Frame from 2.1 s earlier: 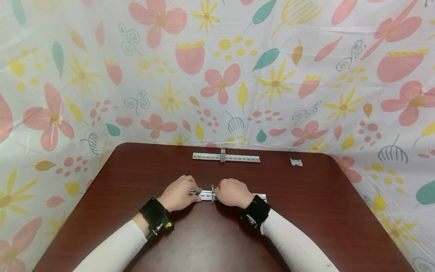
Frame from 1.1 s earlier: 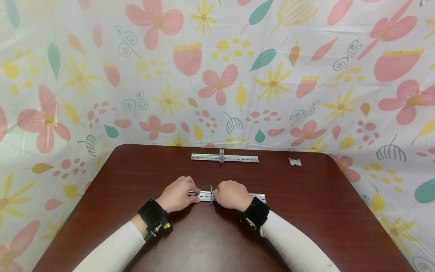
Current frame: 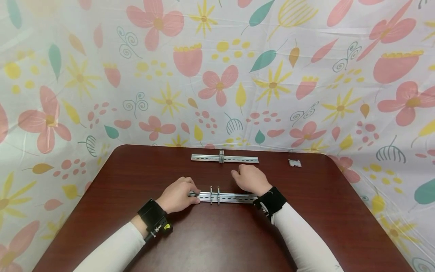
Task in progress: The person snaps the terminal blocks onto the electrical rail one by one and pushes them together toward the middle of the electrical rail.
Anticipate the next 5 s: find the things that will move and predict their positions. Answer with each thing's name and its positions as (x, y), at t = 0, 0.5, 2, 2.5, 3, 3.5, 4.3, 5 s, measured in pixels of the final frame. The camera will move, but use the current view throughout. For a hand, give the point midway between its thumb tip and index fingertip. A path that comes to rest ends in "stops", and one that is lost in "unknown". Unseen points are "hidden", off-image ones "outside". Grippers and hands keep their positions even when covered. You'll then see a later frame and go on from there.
gray terminal block: (294, 163) (294, 163) hidden hidden hidden hidden hidden (255, 154)
right hand: (244, 177) (267, 165) (298, 157) (299, 160) (300, 161) (300, 163) (288, 165) (259, 154)

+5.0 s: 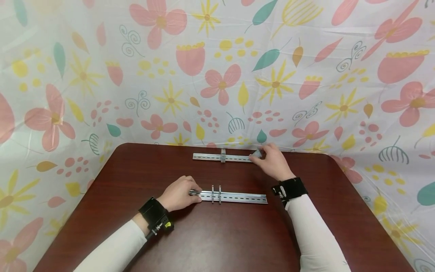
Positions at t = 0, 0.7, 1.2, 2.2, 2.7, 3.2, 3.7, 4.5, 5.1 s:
gray terminal block: (257, 154) (239, 161) (231, 166) (210, 184) (208, 187) (206, 185) (206, 181) (208, 182) (210, 180)
left hand: (208, 196) (208, 196) (208, 191) (211, 184) (212, 188) (211, 187) (210, 183) stops
right hand: (261, 154) (243, 163) (234, 169) (213, 188) (211, 190) (211, 186) (216, 178) (218, 185) (221, 182)

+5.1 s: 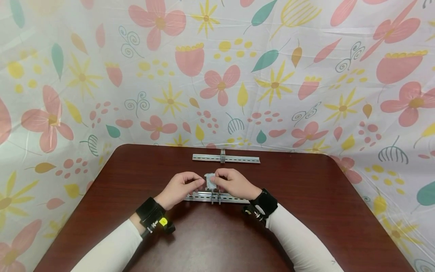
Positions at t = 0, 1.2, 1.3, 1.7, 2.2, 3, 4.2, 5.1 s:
gray terminal block: (210, 181) (225, 178) (226, 181) (227, 188) (225, 194) (225, 197) stops
left hand: (211, 183) (208, 196) stops
right hand: (221, 183) (236, 179) (237, 180) (238, 185) (236, 188) (234, 193) (233, 196) (233, 196)

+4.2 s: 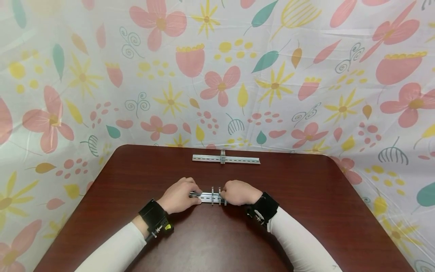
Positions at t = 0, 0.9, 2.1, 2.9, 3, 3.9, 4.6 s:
left hand: (208, 198) (210, 199) (222, 203) (222, 203) (220, 202) (194, 197) (194, 193)
right hand: (233, 196) (233, 197) (231, 199) (233, 199) (234, 197) (251, 201) (261, 197)

